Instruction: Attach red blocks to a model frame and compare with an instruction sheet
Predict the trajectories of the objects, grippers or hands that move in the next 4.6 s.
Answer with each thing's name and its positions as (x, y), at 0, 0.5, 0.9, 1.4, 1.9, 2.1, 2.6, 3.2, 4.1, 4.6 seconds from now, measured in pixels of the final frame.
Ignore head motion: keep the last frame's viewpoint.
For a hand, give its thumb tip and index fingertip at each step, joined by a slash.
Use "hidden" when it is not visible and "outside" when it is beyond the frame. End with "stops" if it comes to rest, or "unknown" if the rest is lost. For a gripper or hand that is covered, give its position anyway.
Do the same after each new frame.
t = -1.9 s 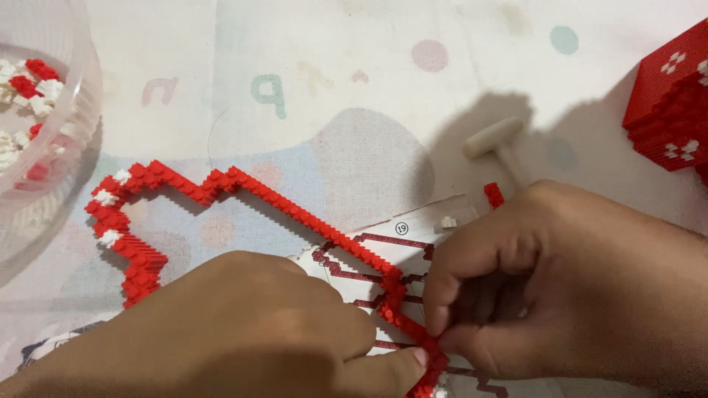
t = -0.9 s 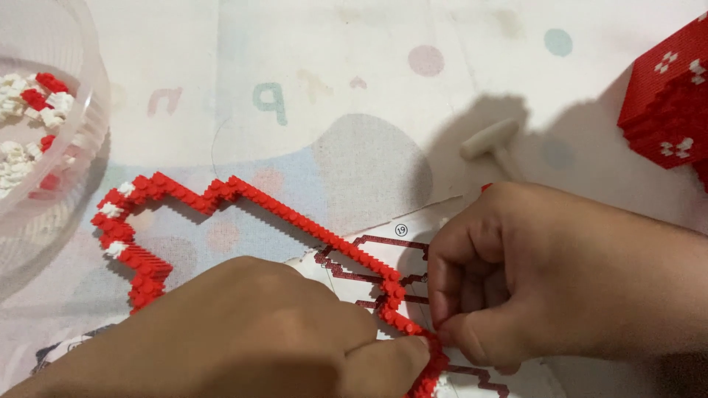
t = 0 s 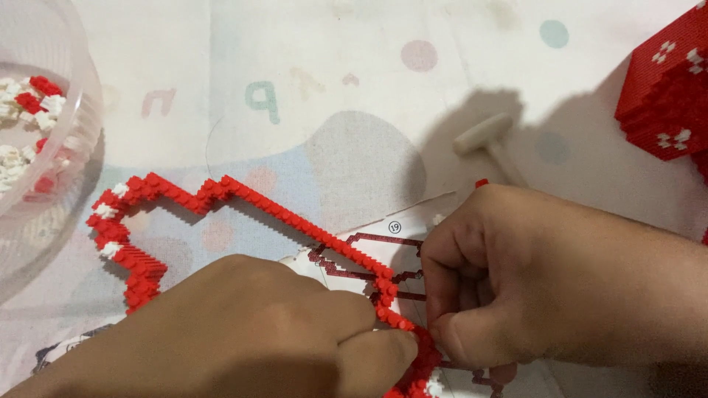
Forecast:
red and white block frame: (257, 243) (258, 279) (289, 292) (218, 312) (302, 244) (338, 236) (335, 242) (342, 228) (366, 240) (367, 240)
left hand: (362, 340)/(357, 338) (351, 301)/(353, 310) (384, 347)/(371, 376) (394, 312)/(412, 321) (402, 330)/(390, 361) (368, 343)/(324, 381) (309, 397)/(331, 326) outside/(344, 343) outside/(301, 375) outside/(330, 379)
right hand: (451, 343)/(450, 351) (454, 250)/(433, 219) (479, 242)/(495, 251) (461, 256)/(446, 244) (468, 237)/(461, 240) (468, 238)/(454, 249) outside (401, 387)/(387, 371) (381, 375)/(351, 369) (374, 368)/(353, 370)

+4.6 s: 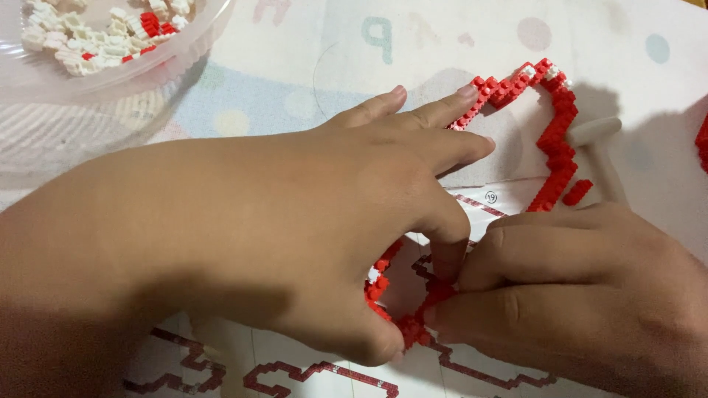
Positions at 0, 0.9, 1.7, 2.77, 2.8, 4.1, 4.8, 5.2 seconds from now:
red and white block frame: (476, 199) (473, 199) (479, 206) (461, 201) (462, 204) (559, 76) (558, 100) (556, 112)
left hand: (387, 354)/(411, 324) (382, 341)/(414, 315) (388, 343)/(412, 303) (405, 178)/(443, 95) (404, 176)/(446, 88) outside outside outside/(463, 25)
right hand: (458, 321)/(435, 320) (456, 323)/(432, 312) (456, 354)/(440, 332) (524, 288)/(560, 242) (525, 304)/(557, 248) (699, 115)/(596, 124) outside/(636, 136) outside/(631, 158)

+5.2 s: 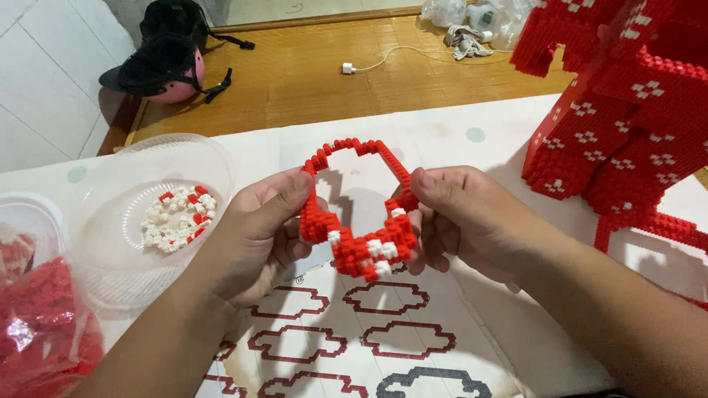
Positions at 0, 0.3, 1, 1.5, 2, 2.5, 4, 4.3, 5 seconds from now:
red and white block frame: (358, 210) (361, 188) (370, 331) (379, 313) (383, 314) (380, 298) (357, 331) (359, 328) (356, 325)
left hand: (308, 178)/(324, 185) (271, 161)/(262, 145) outside/(419, 261) (355, 287)/(381, 276) (345, 291)/(370, 279) (349, 289)/(376, 263) (370, 293)/(375, 258) (362, 285)/(365, 267) (348, 279)/(359, 278)
right hand: (416, 178)/(399, 217) (420, 184)/(401, 200) (433, 275)/(440, 275) (488, 312)/(534, 283) (462, 262)/(469, 253) (456, 231)/(436, 219) (459, 217)/(455, 187) (353, 201)/(352, 185) (209, 185)/(214, 180)

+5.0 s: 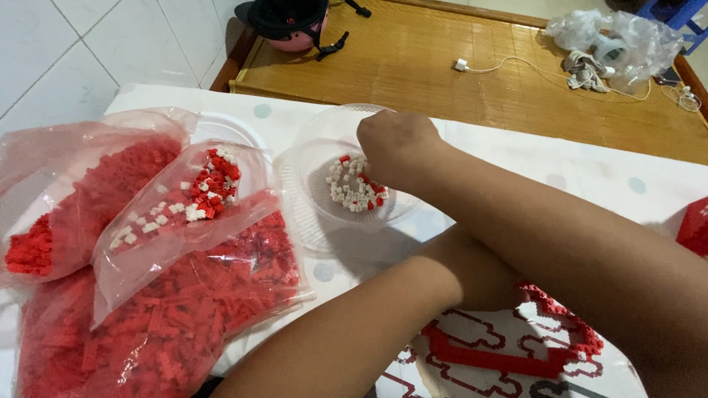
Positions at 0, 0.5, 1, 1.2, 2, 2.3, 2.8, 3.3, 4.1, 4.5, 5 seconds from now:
red and white block frame: (509, 329) (502, 328) (526, 320) (555, 302) (507, 346) (502, 340) (533, 328) (542, 307) (520, 274) (560, 254) (559, 247)
small red block: hidden (502, 161) (561, 276) (565, 276) (554, 285) (550, 289) (565, 274) (580, 259) (604, 256) hidden hidden
left hand: (518, 290)/(511, 289) (518, 293)/(508, 277) (538, 290)/(526, 279) (561, 281)/(560, 267) (535, 300)/(515, 309) (544, 292)/(526, 302) (562, 282)/(551, 289) (559, 278)/(568, 309) (514, 380)/(524, 325) (481, 298)/(501, 309) (486, 301)/(489, 311)
right hand: (382, 161)/(383, 156) (511, 167)/(526, 163) (566, 279)/(566, 270) (567, 278)/(569, 272) (563, 352)/(580, 336) (560, 352)/(590, 336) (570, 287)/(565, 265) (587, 268)/(586, 261) (597, 253)/(612, 252) (559, 296)/(578, 297) (552, 299)/(542, 293)

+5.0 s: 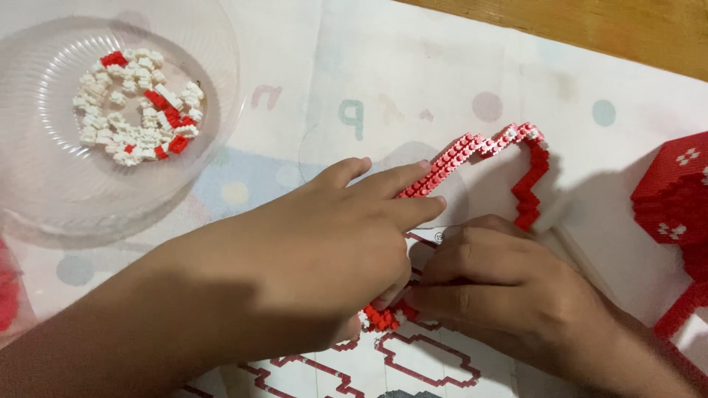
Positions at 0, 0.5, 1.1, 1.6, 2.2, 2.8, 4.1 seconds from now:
red and white block frame: (456, 221) (458, 223) (455, 228) (458, 229) (459, 222) (458, 227) (588, 198)
left hand: (340, 298)/(336, 319) (340, 304)/(344, 321) (347, 312)/(366, 319) (350, 315)/(361, 320) (356, 323)/(359, 311) (347, 317)/(364, 312) (477, 363)/(452, 350)
right hand: (423, 308)/(411, 298) (430, 312)/(406, 297) (435, 338)/(395, 307) (434, 340)/(404, 315) (424, 329)/(391, 292) (440, 336)/(401, 313) (702, 196)/outside

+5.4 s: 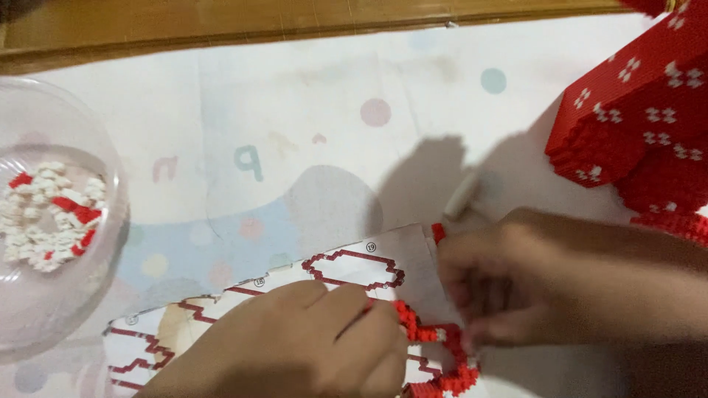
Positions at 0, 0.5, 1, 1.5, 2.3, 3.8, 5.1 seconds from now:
red and white block frame: (371, 354) (372, 349) (363, 350) (357, 347) (367, 347) (397, 347) (357, 349)
long red block: (438, 232) (438, 232) (441, 234) (414, 305) (397, 311) hidden (319, 238)
left hand: (357, 320)/(344, 368) (306, 320)/(315, 330) (285, 341)/(307, 325) (352, 320)/(320, 309) (329, 298)/(327, 338) (394, 345)/(389, 310) (316, 257)/(303, 239)
right hand: (474, 336)/(472, 324) (472, 255)/(469, 233) (452, 251)/(445, 242) (418, 319)/(411, 295) (405, 326)/(404, 300) (453, 342)/(526, 316) (446, 335)/(517, 312)

